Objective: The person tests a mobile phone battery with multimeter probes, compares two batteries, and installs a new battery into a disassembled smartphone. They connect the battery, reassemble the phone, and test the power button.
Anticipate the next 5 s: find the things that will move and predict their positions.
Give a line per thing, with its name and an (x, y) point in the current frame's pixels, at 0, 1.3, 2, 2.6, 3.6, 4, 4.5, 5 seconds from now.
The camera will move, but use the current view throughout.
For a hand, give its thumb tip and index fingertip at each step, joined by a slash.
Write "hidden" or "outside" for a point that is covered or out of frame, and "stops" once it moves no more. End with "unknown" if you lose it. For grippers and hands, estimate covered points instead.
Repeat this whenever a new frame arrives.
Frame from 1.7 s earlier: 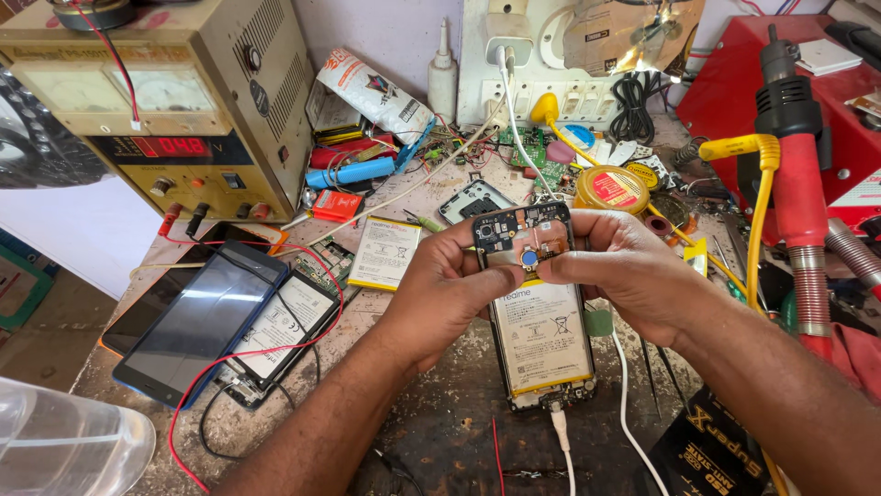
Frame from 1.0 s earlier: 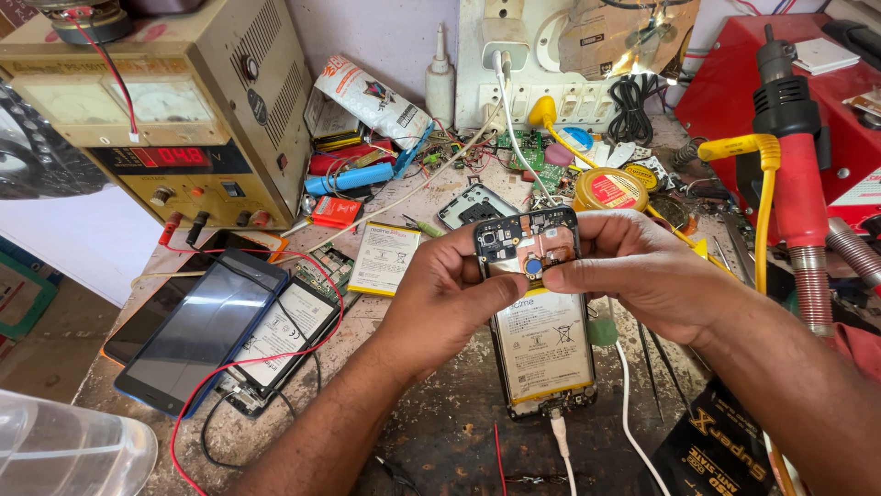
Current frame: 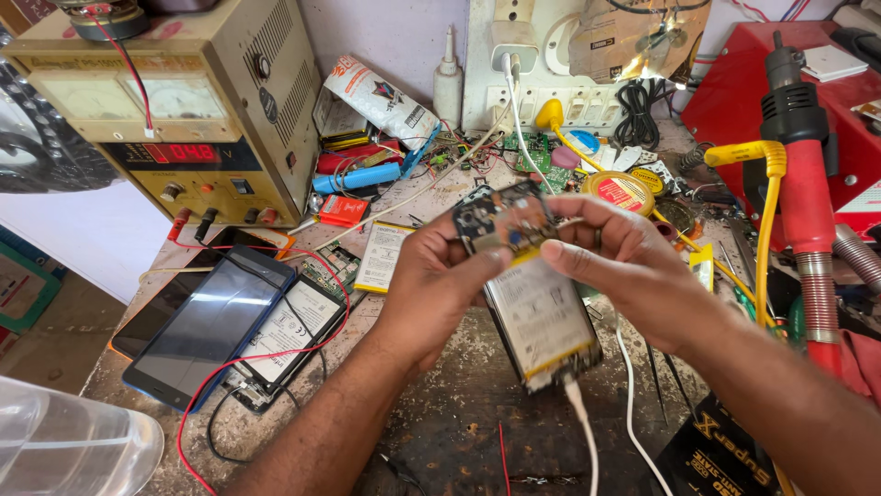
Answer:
black smartphone with open back: (529, 287) (531, 254) (514, 223) (529, 215) (510, 235) stops
white charging cable: (589, 437) (630, 424) (589, 408) (584, 404) (562, 420) stops
left hand: (502, 257)/(505, 235) (526, 268)/(483, 199) (560, 294)/(476, 183) (538, 286)/(485, 184) (573, 319)/(511, 198) (572, 320)/(511, 195) (569, 321)/(503, 195) (570, 321)/(503, 194)
right hand: (543, 260)/(534, 219) (545, 281)/(521, 227) (562, 240)/(543, 217) (578, 222)/(557, 207) (556, 257)/(543, 231) (570, 244)/(559, 233) stops

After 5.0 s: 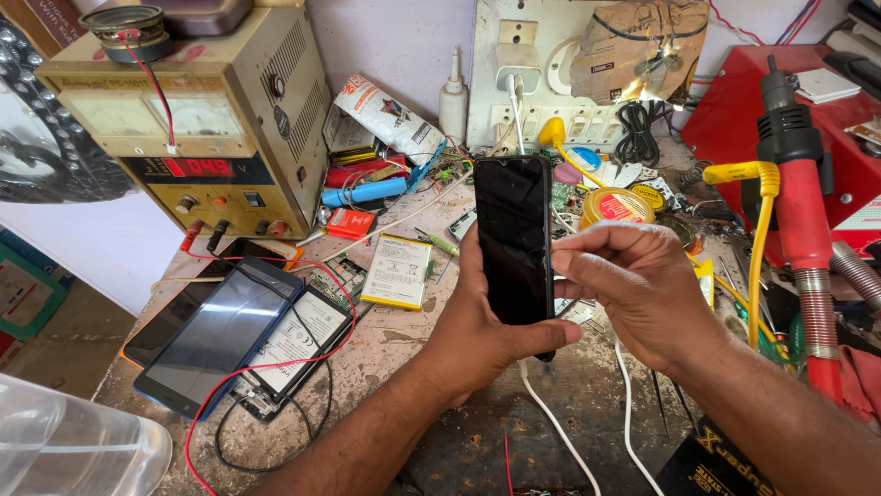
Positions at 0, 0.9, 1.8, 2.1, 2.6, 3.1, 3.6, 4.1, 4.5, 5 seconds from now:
left hand: (573, 334)/(507, 208) (571, 335)/(504, 207) (572, 334)/(509, 212) (572, 334)/(509, 211) (572, 333)/(511, 211) (570, 334)/(511, 215) (567, 342)/(515, 217) (566, 354)/(522, 222) (565, 356)/(522, 228) (572, 341)/(508, 220)
right hand: (570, 259)/(563, 250) (572, 257)/(563, 250) (570, 258)/(563, 251) (570, 258)/(563, 251) (570, 258)/(563, 252) (569, 258)/(562, 253) (565, 267)/(553, 220) (564, 273)/(552, 223) (563, 278)/(549, 223) (544, 287)/(541, 221)

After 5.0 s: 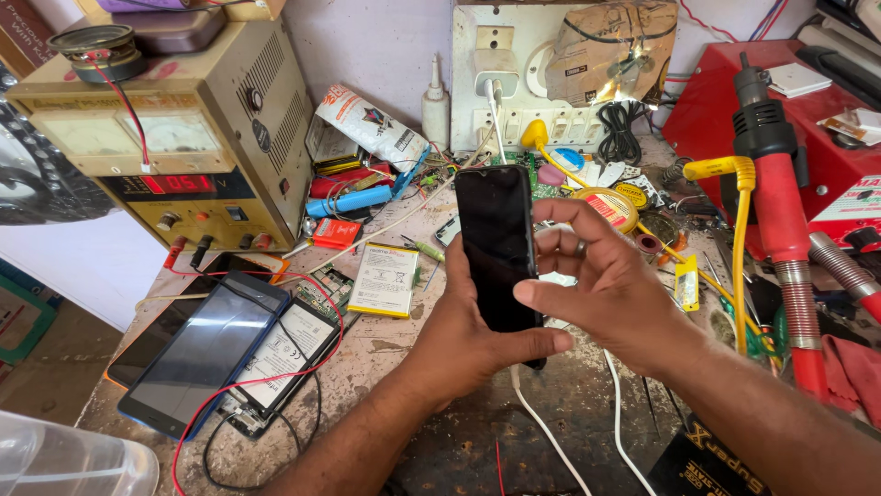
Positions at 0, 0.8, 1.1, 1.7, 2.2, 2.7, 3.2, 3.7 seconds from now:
black smartphone with open back: (500, 262) (479, 307) (485, 319) (492, 305) (488, 299) (493, 284) (491, 292) (508, 301)
Realme battery with yellow edges: hidden (488, 321) (492, 346) hidden hidden hidden hidden hidden
white charging cable: (549, 438) (524, 467) (514, 476) (555, 460) (576, 453) (605, 431) (606, 430) (614, 423)
left hand: (562, 342)/(495, 224) (445, 218)/(503, 187) (403, 201)/(523, 187) (439, 209)/(476, 198) (464, 254)/(459, 225) (480, 281)/(471, 245) (474, 287)/(466, 253) (489, 288)/(480, 259)
right hand: (533, 289)/(527, 223) (473, 373)/(489, 277) (464, 387)/(477, 277) (489, 359)/(485, 258) (497, 345)/(480, 255) (510, 323)/(484, 251) (511, 325)/(498, 279) (533, 295)/(519, 284)

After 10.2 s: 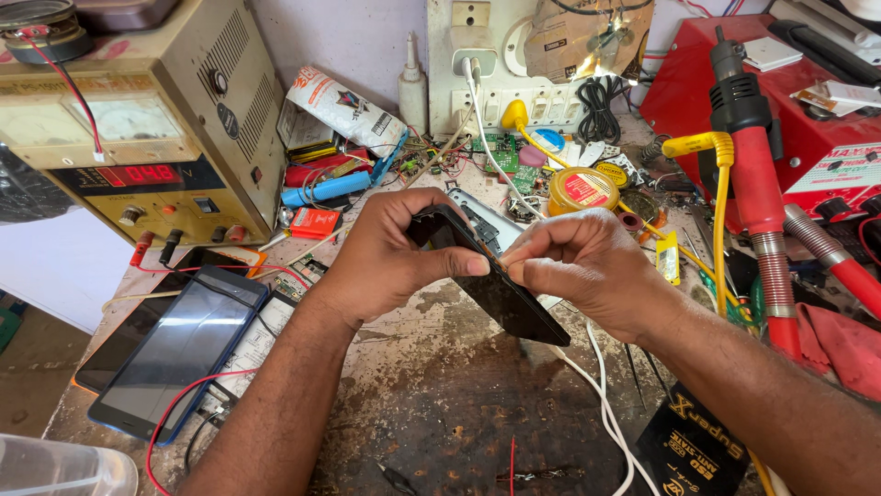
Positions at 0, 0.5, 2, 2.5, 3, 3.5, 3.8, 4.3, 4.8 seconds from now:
black smartphone with open back: (496, 282) (497, 282) (497, 281) (497, 282) (496, 281) (497, 283) (493, 281) (483, 266) (512, 291)
Realme battery with yellow edges: hidden hidden hidden hidden hidden hidden hidden (503, 278) (519, 307)
white charging cable: (604, 402) (606, 402) (606, 402) (606, 403) (607, 403) (607, 405) (626, 410) (637, 410) (562, 443)
right hand: (519, 278)/(511, 271) (520, 277)/(513, 270) (523, 275)/(512, 270) (523, 274)/(517, 269) (521, 276)/(513, 271) (523, 274)/(501, 259) (537, 351)/(482, 268) (506, 349)/(511, 214) (518, 251)/(516, 226)

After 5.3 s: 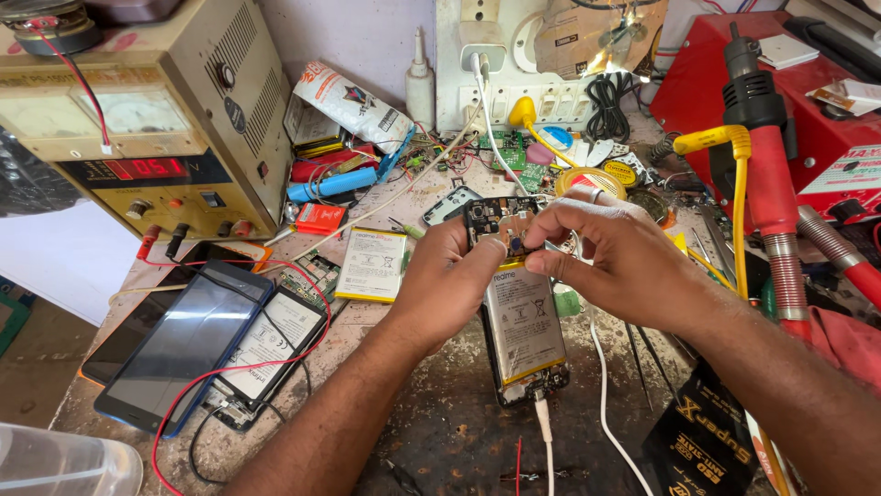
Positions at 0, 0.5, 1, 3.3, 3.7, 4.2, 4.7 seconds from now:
black smartphone with open back: (518, 300) (515, 304) (488, 257) (477, 269) (476, 307) (477, 350) (478, 365)
Realme battery with yellow edges: (524, 322) (520, 328) (503, 275) hidden (613, 226) (612, 257) (611, 279)
white charging cable: (549, 455) (541, 459) (568, 408) (544, 418) (515, 453) (507, 474) (508, 473)
left hand: (500, 241)/(521, 239) (500, 246)/(517, 248) (461, 211)/(481, 221) (446, 212)/(459, 228) (454, 241)/(459, 216) (458, 280)/(451, 263) (457, 297)/(447, 278)
right hand: (529, 265)/(535, 244) (528, 273)/(541, 255) (524, 257)/(539, 243) outside/(597, 381) (598, 249)/(602, 175) (596, 286)/(634, 220) (589, 301)/(604, 239)

